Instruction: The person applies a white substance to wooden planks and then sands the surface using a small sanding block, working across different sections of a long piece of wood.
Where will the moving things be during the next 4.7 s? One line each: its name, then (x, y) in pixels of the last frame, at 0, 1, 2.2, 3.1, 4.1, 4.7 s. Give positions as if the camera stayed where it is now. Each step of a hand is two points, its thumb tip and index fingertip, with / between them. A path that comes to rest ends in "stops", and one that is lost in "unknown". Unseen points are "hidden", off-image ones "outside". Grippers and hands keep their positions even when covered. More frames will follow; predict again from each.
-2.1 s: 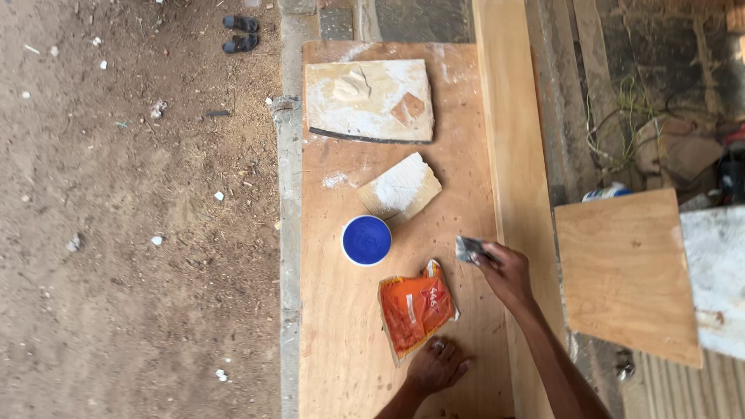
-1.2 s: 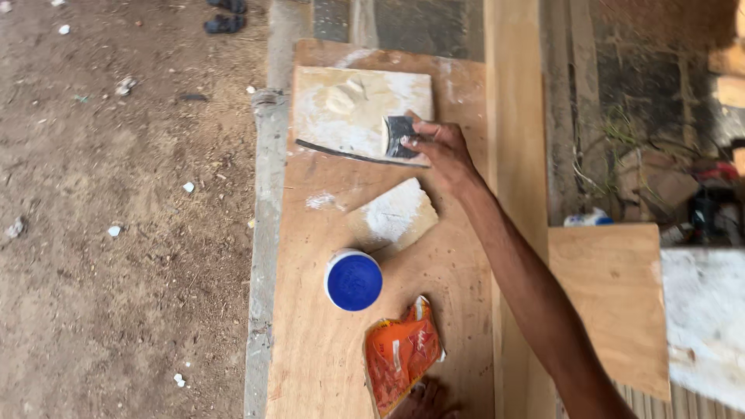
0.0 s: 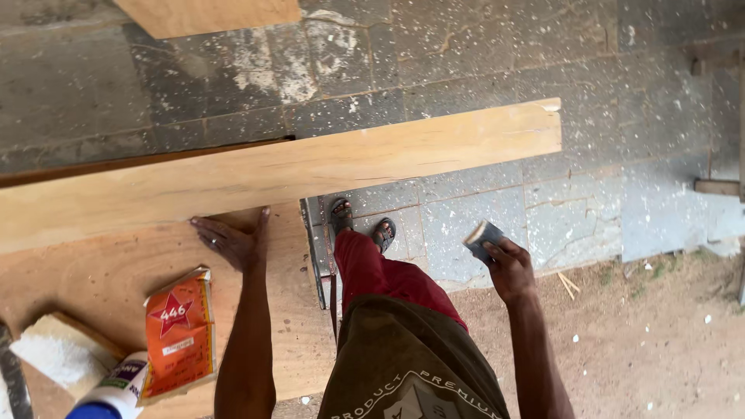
small metal putty scraper: (483, 241) (428, 172) (442, 167) (407, 189) (435, 196) (369, 182)
right hand: (490, 246)/(490, 239) (430, 184)/(426, 172) (445, 177)/(444, 180) (419, 206)/(411, 194) (434, 202)/(431, 194) (376, 195)/(372, 182)

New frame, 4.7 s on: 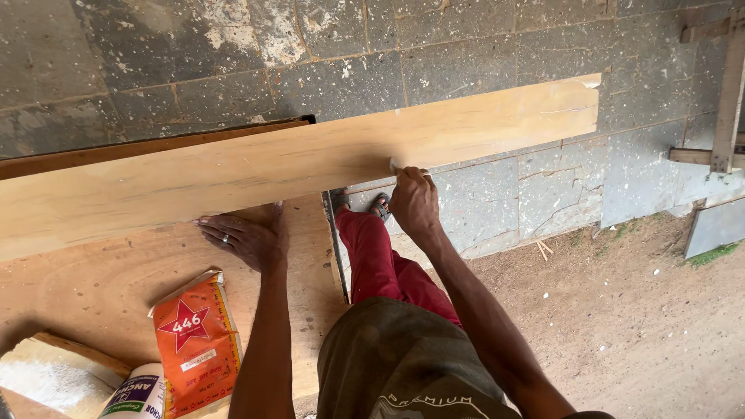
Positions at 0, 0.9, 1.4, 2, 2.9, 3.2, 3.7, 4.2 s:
small metal putty scraper: (397, 168) (359, 206) (479, 209) (519, 160) (485, 149) (407, 164) (371, 211) (426, 229)
right hand: (406, 182)/(400, 167) (383, 206)/(379, 207) (483, 214)/(479, 209) (519, 172)/(523, 162) (492, 156)/(485, 158) (408, 184)/(409, 170) (380, 215)/(378, 213) (432, 232)/(424, 227)

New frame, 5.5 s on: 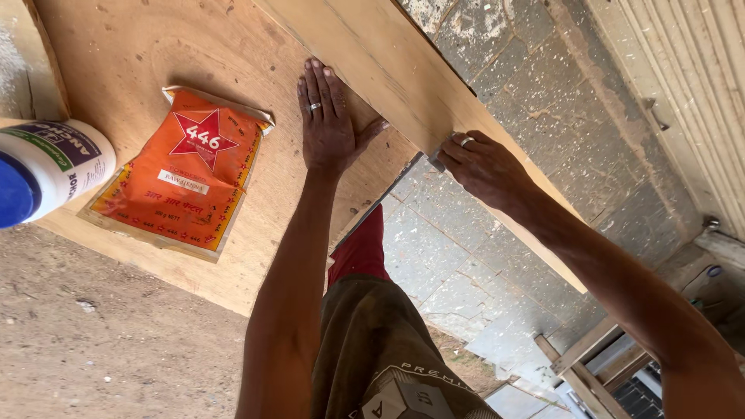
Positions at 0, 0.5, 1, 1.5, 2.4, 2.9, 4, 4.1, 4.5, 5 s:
small metal putty scraper: (440, 158) (471, 184) (512, 311) (493, 386) (510, 210) (495, 234) (473, 234) (470, 252) (471, 292) (500, 341)
left hand: (388, 122)/(326, 71) (393, 119)/(327, 66) (400, 128)/(344, 73) (405, 137)/(364, 92) (382, 120)/(332, 69) (389, 119)/(336, 68) (385, 125)/(333, 74) (380, 126)/(325, 76) (384, 126)/(335, 76) (461, 214)/(493, 186)
right hand: (462, 168)/(450, 158) (489, 193)/(477, 185) (512, 320)/(510, 311) (494, 389)/(498, 385) (491, 226)/(516, 211) (497, 237)/(498, 226) (472, 241)/(477, 231) (468, 264)/(468, 257) (471, 303)/(474, 298) (498, 350)/(505, 346)

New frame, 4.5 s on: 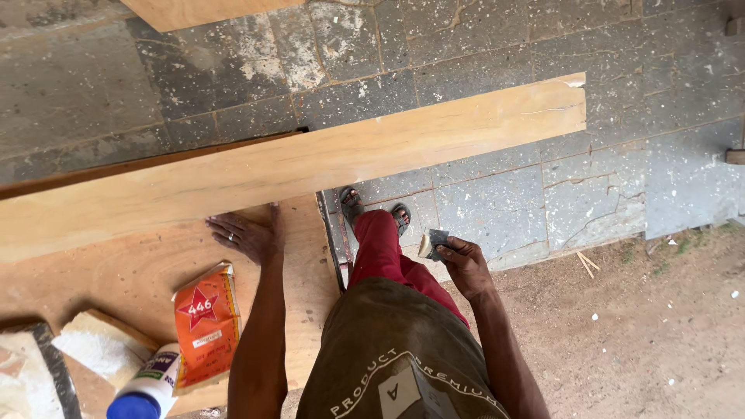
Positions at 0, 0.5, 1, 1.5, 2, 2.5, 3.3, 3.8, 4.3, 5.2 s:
small metal putty scraper: (433, 243) (506, 253) (528, 253) (536, 257) (544, 242) (598, 205) (716, 58) outside outside outside
long wooden plank: (285, 168) (285, 168) (285, 168) (285, 168) (285, 168) (285, 168) (285, 168) (285, 168) (285, 168) (199, 184)
left hand: (273, 207)/(215, 219) (367, 203)/(351, 173) (393, 250)/(370, 221) (426, 234)/(415, 202) (456, 173)/(446, 125) (506, 152)/(494, 102) (602, 148)/(587, 108) (640, 138)/(628, 110) (597, 156)/(595, 161) (512, 87)/(501, 121)
right hand: (443, 251)/(440, 245) (513, 262)/(514, 253) (536, 262)/(534, 252) (538, 269)/(536, 257) (545, 250)/(547, 239) (602, 212)/(599, 202) (730, 62)/(718, 51) outside outside outside

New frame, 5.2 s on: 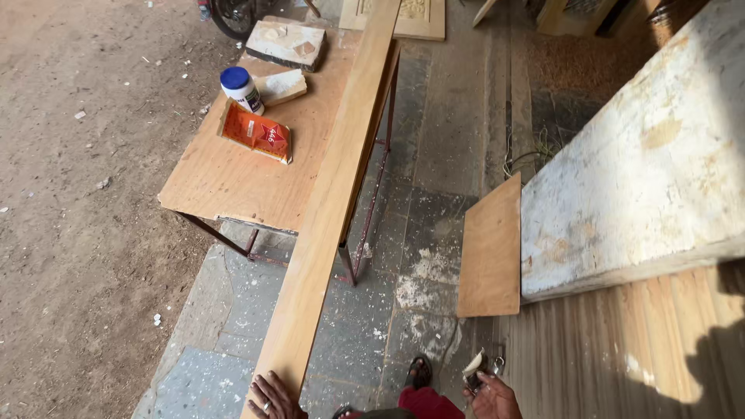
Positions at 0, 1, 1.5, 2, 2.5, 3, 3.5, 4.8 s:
small metal putty scraper: (475, 368) (387, 196) (367, 166) (344, 155) (341, 183) (338, 279) outside outside
long wooden plank: (340, 163) (312, 183) (306, 206) (307, 241) stops
left hand: (286, 394)/(264, 365) (236, 392)/(227, 370) (253, 388)/(202, 407) (275, 335)/(278, 339) (265, 407)/outside outside outside outside
right hand: (480, 360)/(475, 351) (395, 197)/(393, 192) (371, 163)/(366, 161) (350, 153)/(346, 151) (343, 182)/(336, 180) (344, 276)/(336, 272) outside outside

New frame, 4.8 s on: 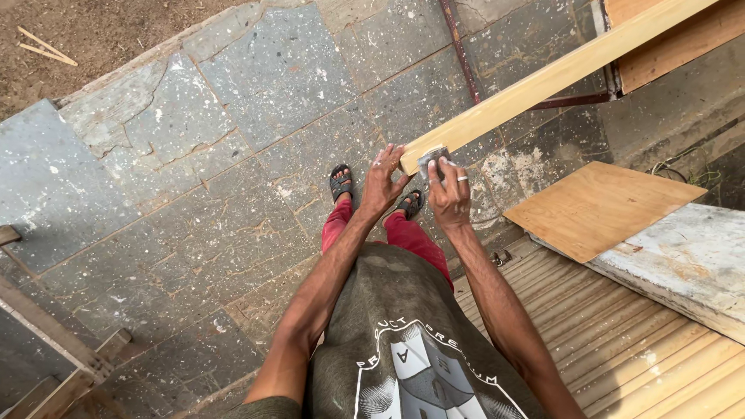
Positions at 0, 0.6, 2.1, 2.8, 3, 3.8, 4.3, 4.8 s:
small metal putty scraper: (433, 161) (434, 150) (451, 144) (445, 196) (457, 206) (510, 225) (589, 229) (587, 120)
left hand: (406, 176)/(401, 147) (407, 174)/(402, 146) (408, 177)/(403, 149) (373, 162)/(360, 138) (399, 159)/(402, 155) (362, 177)/(341, 146) (464, 107)/(443, 84) (487, 113)/(465, 89)
right hand: (437, 174)/(432, 164) (445, 160)/(444, 143) (458, 155)/(458, 137) (450, 205)/(450, 194) (459, 214)/(461, 203) (517, 235)/(515, 226) (596, 233)/(594, 227) (597, 123)/(591, 118)

